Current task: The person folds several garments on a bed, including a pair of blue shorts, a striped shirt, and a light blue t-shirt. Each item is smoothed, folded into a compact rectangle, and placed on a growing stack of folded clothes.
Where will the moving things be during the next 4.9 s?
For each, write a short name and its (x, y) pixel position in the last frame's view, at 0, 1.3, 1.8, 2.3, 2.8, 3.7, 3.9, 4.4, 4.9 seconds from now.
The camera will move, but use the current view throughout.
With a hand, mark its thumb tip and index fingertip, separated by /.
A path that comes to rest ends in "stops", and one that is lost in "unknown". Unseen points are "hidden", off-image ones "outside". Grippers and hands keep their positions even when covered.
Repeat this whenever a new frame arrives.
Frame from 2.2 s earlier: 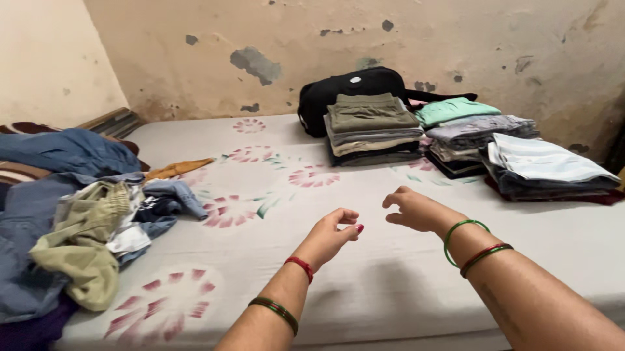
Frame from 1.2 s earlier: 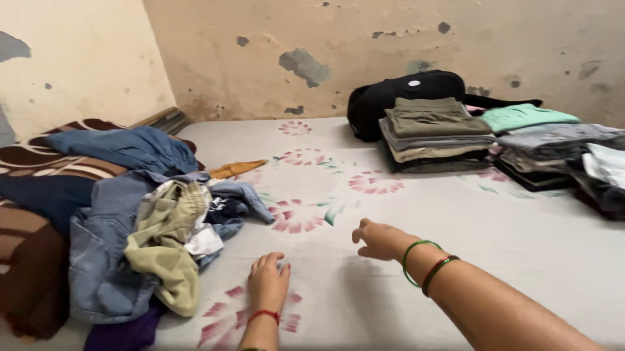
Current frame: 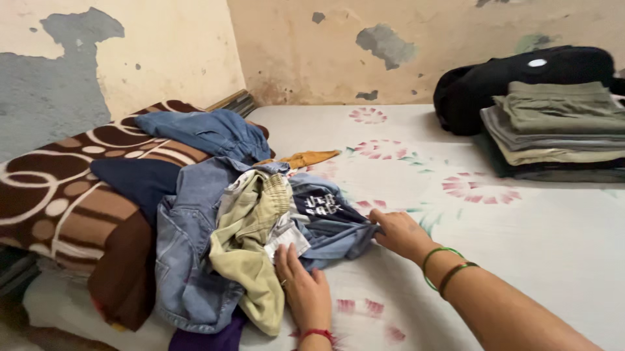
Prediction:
light blue t-shirt: (327, 222) (455, 276) (518, 300) outside (588, 347) outside outside (603, 297) (558, 344)
left hand: (314, 269)/(290, 245) (481, 333)/(476, 302) outside/(584, 346) (551, 343)/(544, 294) outside outside outside (455, 280)/(464, 258) outside/(435, 332)
right hand: (376, 237)/(375, 224) (511, 319)/(496, 320) (540, 291)/(521, 286) (584, 295)/(552, 269) outside outside outside outside outside

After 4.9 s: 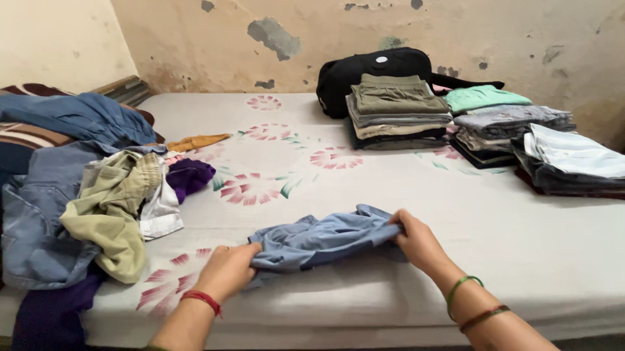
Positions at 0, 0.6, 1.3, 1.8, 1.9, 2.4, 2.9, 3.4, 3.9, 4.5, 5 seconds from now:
light blue t-shirt: (325, 239) (327, 217) (339, 130) (353, 205) (350, 205) (345, 205) (352, 209) (358, 207) (363, 237) (371, 229) (366, 231)
left hand: (252, 269)/(260, 251) (246, 228)/(245, 233) (263, 148)/(265, 133) (299, 249)/(298, 217) (309, 243)/(305, 216) (305, 241)/(301, 228) (298, 243)/(293, 228) (294, 265)/(294, 248) (277, 280)/(267, 283) (274, 244)/(260, 238) (270, 244)/(264, 239)
right hand: (399, 237)/(391, 225) (402, 192)/(399, 195) (418, 139)/(423, 124) (457, 227)/(455, 215) (457, 227)/(453, 215) (443, 222)/(442, 219) (452, 228)/(449, 228) (446, 236)/(449, 231) (473, 237)/(480, 229) (349, 250)/(347, 245) (279, 270)/(285, 266)

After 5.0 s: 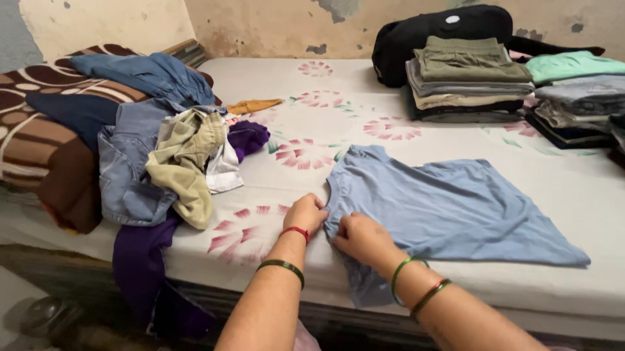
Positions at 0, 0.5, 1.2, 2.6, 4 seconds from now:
light blue t-shirt: (430, 210) (428, 209) (432, 209) (412, 214) (421, 213)
left hand: (327, 213)/(321, 208) (329, 205)/(323, 206) (322, 196)/(323, 196) (374, 266)/(393, 256) (389, 164)/(393, 164)
right hand: (337, 240)/(342, 237) (338, 234)/(339, 228) (330, 231)/(328, 225) (559, 236)/(556, 241) (500, 166)/(502, 171)

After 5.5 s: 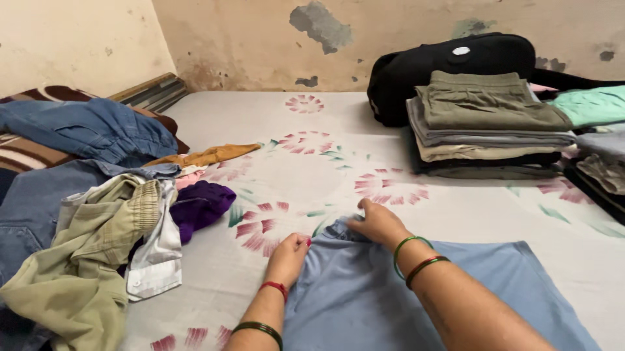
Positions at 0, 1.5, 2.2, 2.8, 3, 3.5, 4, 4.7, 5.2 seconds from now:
light blue t-shirt: (410, 307) (411, 303) (402, 300) (408, 302) (395, 305) (395, 305) (397, 316) (388, 313) (390, 309)
left hand: (308, 241)/(305, 246) (298, 237)/(287, 239) (361, 226)/(366, 222) (374, 230)/(370, 210) (431, 298)/(422, 267) outside outside outside outside
right hand: (348, 222)/(361, 204) (375, 235)/(381, 235) (497, 238)/(506, 236) (505, 239)/(515, 221) (459, 305)/(475, 269) outside outside outside outside

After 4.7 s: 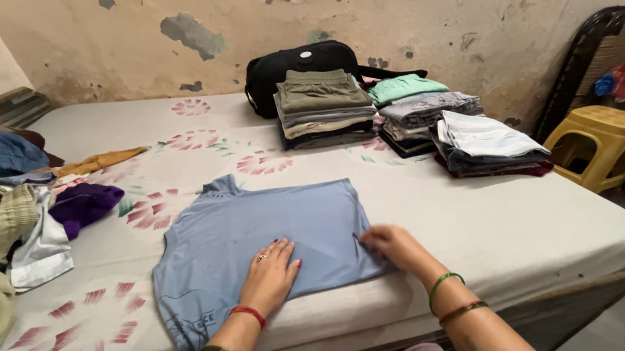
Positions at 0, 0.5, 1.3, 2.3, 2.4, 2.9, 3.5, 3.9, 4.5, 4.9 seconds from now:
left hand: (296, 262)/(289, 243) (289, 261)/(288, 242) (307, 242)/(299, 226) (343, 174)/(342, 171) (341, 176)/(339, 172) (331, 204)/(331, 195) (354, 259)/(359, 244) (382, 275)/(378, 247) (146, 309)/(139, 316) (186, 331)/(164, 331)
right hand: (371, 236)/(367, 236) (372, 234)/(382, 233) (368, 211)/(374, 214) (365, 200)/(372, 203) (367, 201)/(372, 202) (382, 213)/(382, 218) (393, 263)/(405, 260) (404, 263)/(412, 256) (270, 285)/(266, 279) outside/(211, 338)

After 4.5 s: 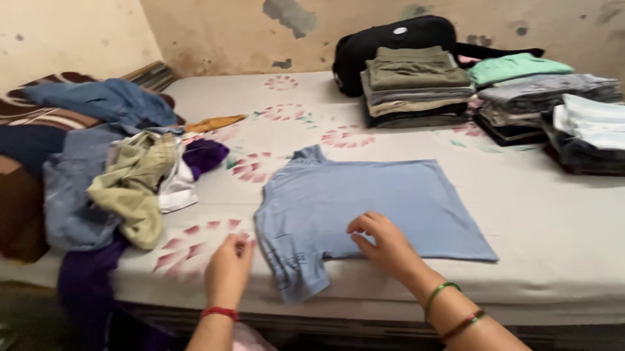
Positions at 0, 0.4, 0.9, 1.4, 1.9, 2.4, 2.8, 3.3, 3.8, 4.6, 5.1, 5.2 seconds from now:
light blue t-shirt: (363, 210) (358, 209) (358, 207) (355, 211) (358, 200) (362, 205) (364, 201) (354, 208) (354, 208) (358, 203) (353, 200) (353, 200)
left hand: (251, 240)/(244, 245) (281, 262)/(265, 258) (280, 267)/(271, 267) (258, 281)/(257, 285) (269, 221)/(256, 225) (255, 232)/(244, 224) (255, 206)/(253, 201) (324, 213)/(317, 191) (275, 172)/(272, 172) (281, 170)/(273, 170) (276, 166)/(269, 163) (276, 166)/(268, 163)
right hand: (353, 238)/(350, 233) (312, 299)/(301, 270) (315, 284)/(302, 272) (304, 302)/(304, 292) (353, 213)/(361, 199) (359, 228)/(363, 214) (370, 211)/(375, 195) (372, 220)/(379, 203) (370, 175)/(379, 160) (361, 168)/(365, 165) stops

